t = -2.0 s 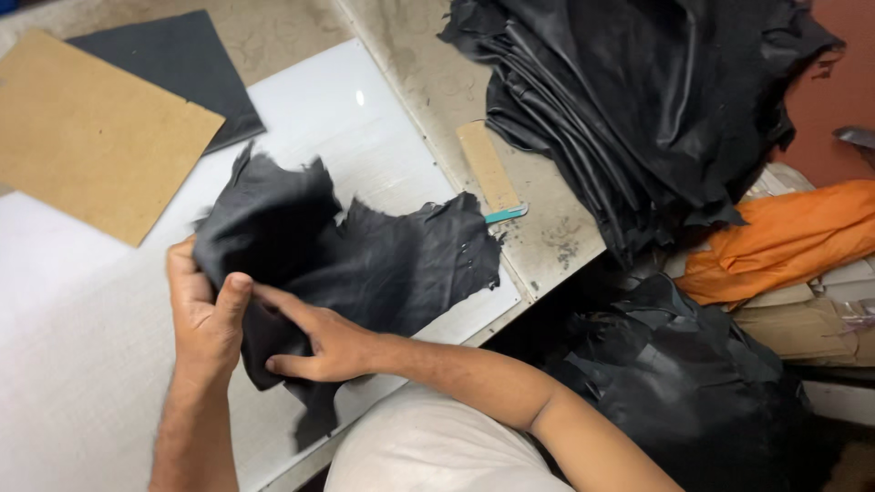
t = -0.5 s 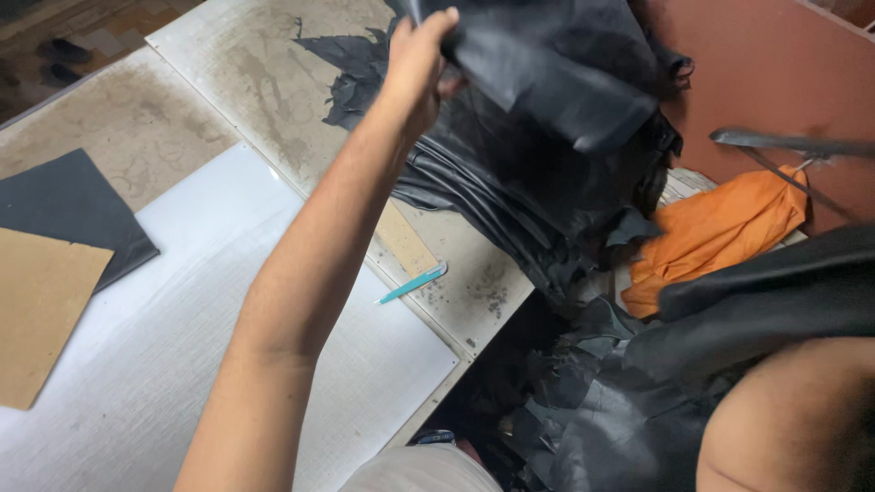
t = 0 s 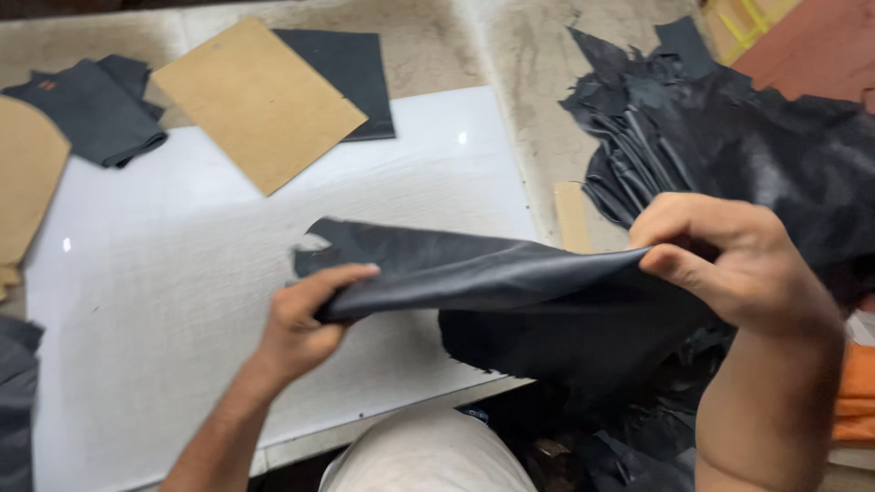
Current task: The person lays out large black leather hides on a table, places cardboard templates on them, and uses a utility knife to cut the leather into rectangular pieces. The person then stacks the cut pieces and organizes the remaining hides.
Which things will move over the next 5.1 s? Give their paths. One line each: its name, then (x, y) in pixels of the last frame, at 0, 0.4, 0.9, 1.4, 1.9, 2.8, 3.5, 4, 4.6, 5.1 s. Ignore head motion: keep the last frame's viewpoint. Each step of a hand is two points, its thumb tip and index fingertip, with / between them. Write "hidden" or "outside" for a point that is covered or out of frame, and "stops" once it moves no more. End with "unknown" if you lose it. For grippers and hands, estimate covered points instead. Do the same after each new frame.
large black leather hide: (520, 294) (217, 310) (90, 315) outside (182, 185) (258, 282) (198, 300) (181, 305) (209, 282) (162, 292)
left hand: (358, 304)/(375, 261) (107, 256)/(78, 232) (361, 406)/(356, 350) outside/(71, 345) outside (117, 369)/(80, 360) (118, 370)/(90, 359) (185, 383)/(165, 382) (121, 391)/(113, 394) (115, 306)/(117, 305)
right hand: (635, 260)/(632, 256) (410, 167)/(410, 157) (416, 323)/(432, 302) (305, 286)/(312, 280) unknown

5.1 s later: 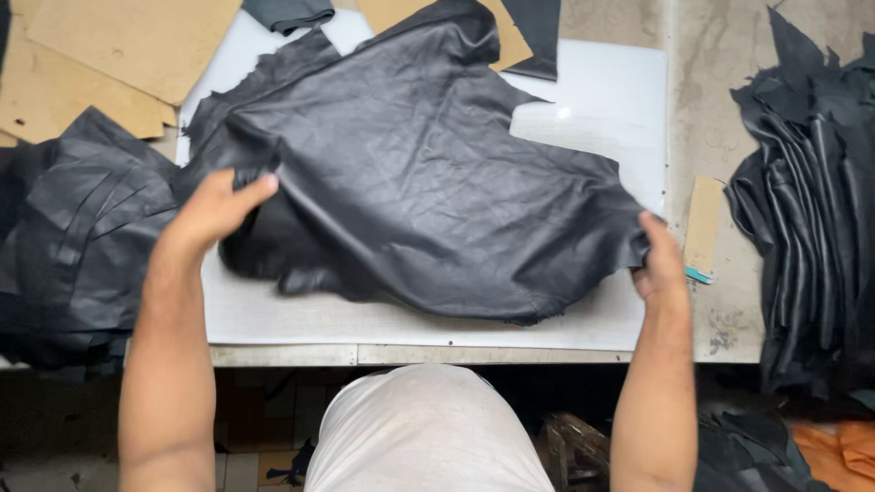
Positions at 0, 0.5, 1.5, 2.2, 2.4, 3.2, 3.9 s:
large black leather hide: (410, 178) (387, 69) (394, 194) stops
rectangular cardboard template: (502, 30) (502, 30) (502, 30) (502, 30) (502, 30) (640, 53) (570, 211)
teal utility knife: (697, 276) (697, 276) (697, 276) (719, 201) (598, 144) (700, 93) (561, 318)
right hand: (650, 217)/(638, 217) (790, 171)/(764, 168) (603, 273)/(609, 278) (697, 221)/(697, 203) (596, 141)/(585, 121) (672, 68)/(684, 59) (548, 298)/(548, 295)

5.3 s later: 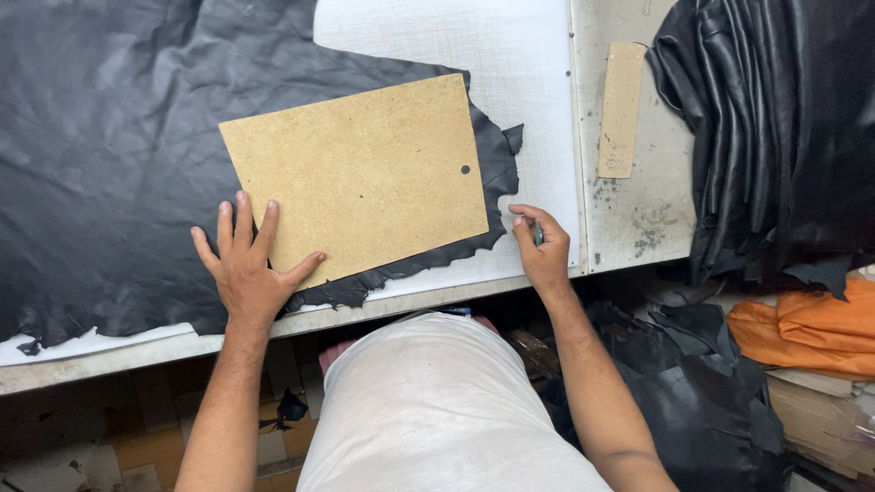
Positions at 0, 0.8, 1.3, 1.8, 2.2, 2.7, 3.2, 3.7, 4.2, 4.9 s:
teal utility knife: (537, 234) (508, 235) (513, 124) (536, 131) (545, 120) (482, 109) (497, 148) (511, 185) (311, 128) (422, 102)
left hand: (325, 258)/(273, 208) (312, 252)/(275, 213) (466, 170)/(456, 124) (466, 163)/(453, 107) (467, 212)/(450, 114) (473, 215)/(452, 112) (464, 210)/(446, 93) (465, 210)/(445, 106) (360, 204)/(287, 148) (361, 210)/(268, 138)
right hand: (510, 222)/(505, 208) (489, 232)/(491, 217) (483, 136)/(507, 130) (509, 135)/(527, 126) (539, 130)/(543, 102) (486, 128)/(487, 97) (472, 127)/(468, 103) (525, 217)/(518, 196) (328, 135)/(311, 118) (356, 103)/(324, 95)

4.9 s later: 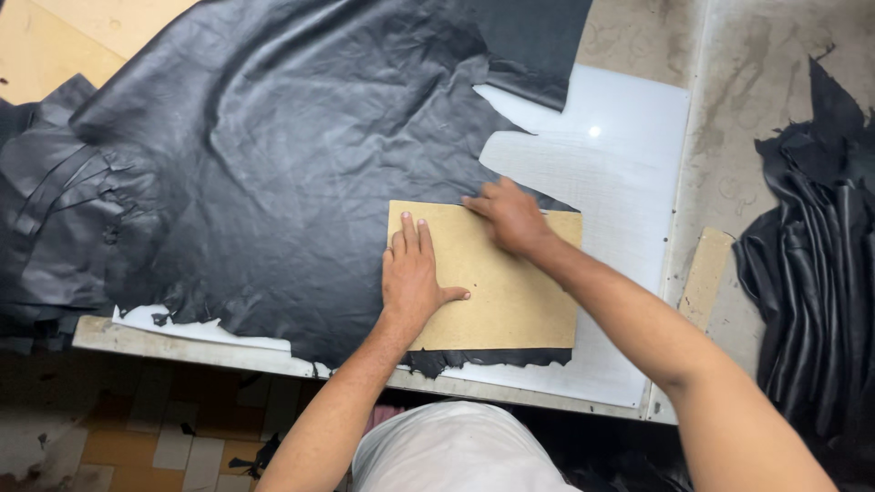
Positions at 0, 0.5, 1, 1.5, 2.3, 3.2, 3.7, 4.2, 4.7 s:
teal utility knife: (552, 235) (615, 240) hidden hidden hidden (600, 356) (537, 368) (468, 381) (394, 396)
left hand: (466, 299)/(417, 220) (428, 238)/(418, 227) (468, 207)/(496, 225) (467, 211)/(496, 223) (391, 329)/(437, 268) (411, 310)/(451, 277) (406, 346)/(451, 278) (410, 346)/(442, 275) (370, 371)/(369, 350)
right hand: (490, 214)/(468, 201) (604, 247)/(607, 231) (392, 229)/(404, 212) (389, 262)/(400, 249) (415, 376)/(404, 356) (620, 363)/(603, 349) (444, 379)/(441, 360) (441, 379)/(436, 362) (390, 396)/(394, 372)

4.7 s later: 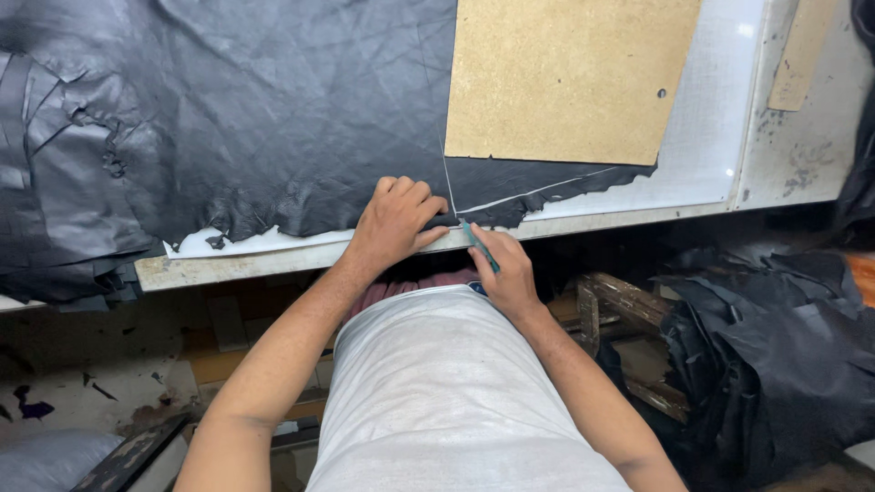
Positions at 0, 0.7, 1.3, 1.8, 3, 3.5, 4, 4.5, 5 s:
rectangular cardboard template: (565, 71) (565, 71) (582, 56) outside hidden hidden hidden hidden outside
teal utility knife: (480, 247) (533, 232) (623, 240) (747, 143) (768, 69) stops
rectangular black leather piece: hidden hidden hidden outside hidden (518, 9) (438, 97) (424, 102) (424, 102)
rectangular black leather piece: (506, 179) (506, 179) (506, 179) (506, 179) (554, 103) (575, 107) (593, 89) (799, 74) (611, 124)
thin black leather offcut strip: (561, 194) (549, 196) (606, 219) hidden hidden hidden hidden hidden hidden
left hand: (444, 232)/(437, 211) (420, 211)/(412, 194) (522, 166)/(531, 101) outside unknown
right hand: (472, 250)/(472, 225) (513, 234)/(524, 210) (597, 238)/(611, 225) (720, 138)/(729, 136) (666, 116)/(689, 97) (683, 120)/(691, 106) (659, 105)/(683, 94) (854, 85)/outside (739, 65)/(781, 26)

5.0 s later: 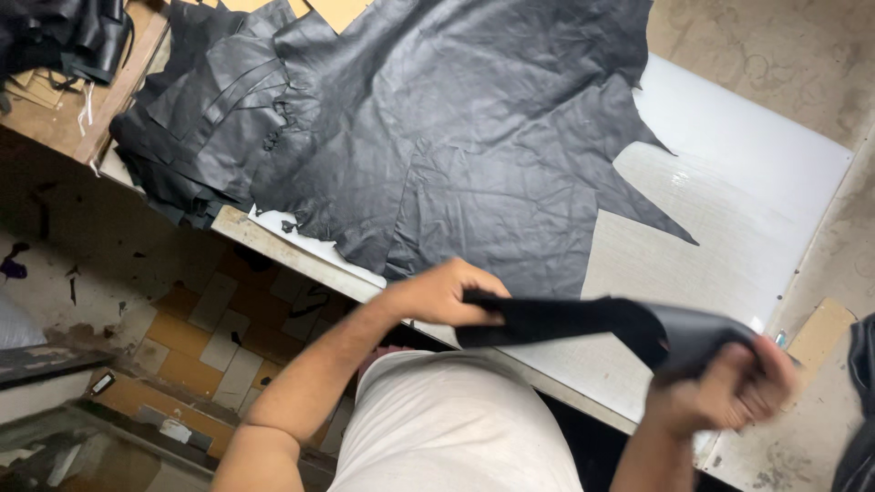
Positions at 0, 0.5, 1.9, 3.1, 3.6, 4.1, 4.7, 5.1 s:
large black leather hide: (472, 109) (472, 109) (472, 109) (521, 223) (684, 476) outside outside outside
rectangular black leather piece: (615, 328) (488, 238) (183, 78) stops
left hand: (496, 310)/(507, 298) (436, 173)/(410, 150) (188, 154)/(142, 124) (494, 184)/(541, 183) (628, 306)/(634, 295) outside (676, 286)/(698, 252) (675, 284)/(699, 255)
right hand: (732, 347)/(773, 338) (539, 275)/(547, 250) (493, 276)/(531, 259) (544, 456)/(570, 431) outside outside (853, 395)/outside outside

